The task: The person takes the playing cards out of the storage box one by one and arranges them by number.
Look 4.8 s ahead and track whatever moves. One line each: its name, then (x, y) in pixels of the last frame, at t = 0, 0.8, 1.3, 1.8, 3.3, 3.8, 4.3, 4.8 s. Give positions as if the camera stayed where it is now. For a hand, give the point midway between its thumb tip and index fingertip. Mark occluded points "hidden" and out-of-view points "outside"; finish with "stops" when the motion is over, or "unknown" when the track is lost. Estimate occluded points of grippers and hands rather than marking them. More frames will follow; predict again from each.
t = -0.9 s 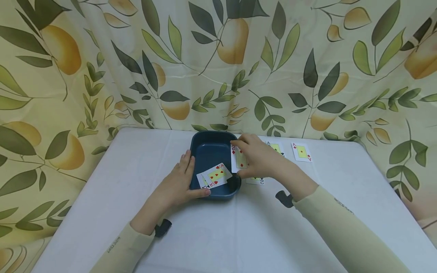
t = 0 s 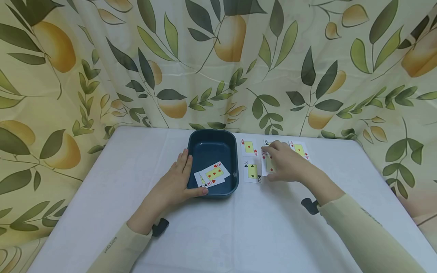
two of diamonds playing card: (269, 162) (276, 170) (277, 171) stops
right hand: (271, 162) (279, 170) (279, 172) (275, 167) (212, 173) (212, 171) (211, 170) (214, 166)

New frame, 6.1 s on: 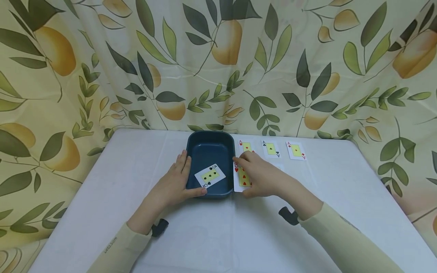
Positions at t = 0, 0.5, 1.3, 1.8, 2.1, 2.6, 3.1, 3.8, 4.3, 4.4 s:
three of hearts playing card: (243, 177) (251, 187) (253, 199) stops
right hand: (244, 176) (252, 187) (254, 199) (254, 199) (251, 191) (224, 176) (212, 182) (209, 178) stops

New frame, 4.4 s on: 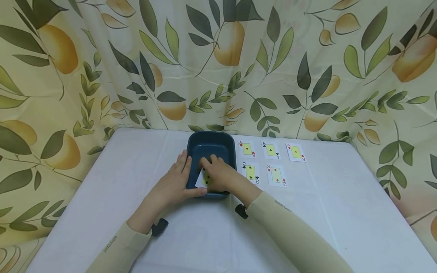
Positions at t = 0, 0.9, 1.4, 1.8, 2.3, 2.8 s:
three of spades playing card: (206, 177) (223, 166) (242, 170) (255, 176) (268, 184) (277, 193)
right hand: (208, 178) (226, 166) (244, 171) (257, 176) (271, 184) (279, 193)

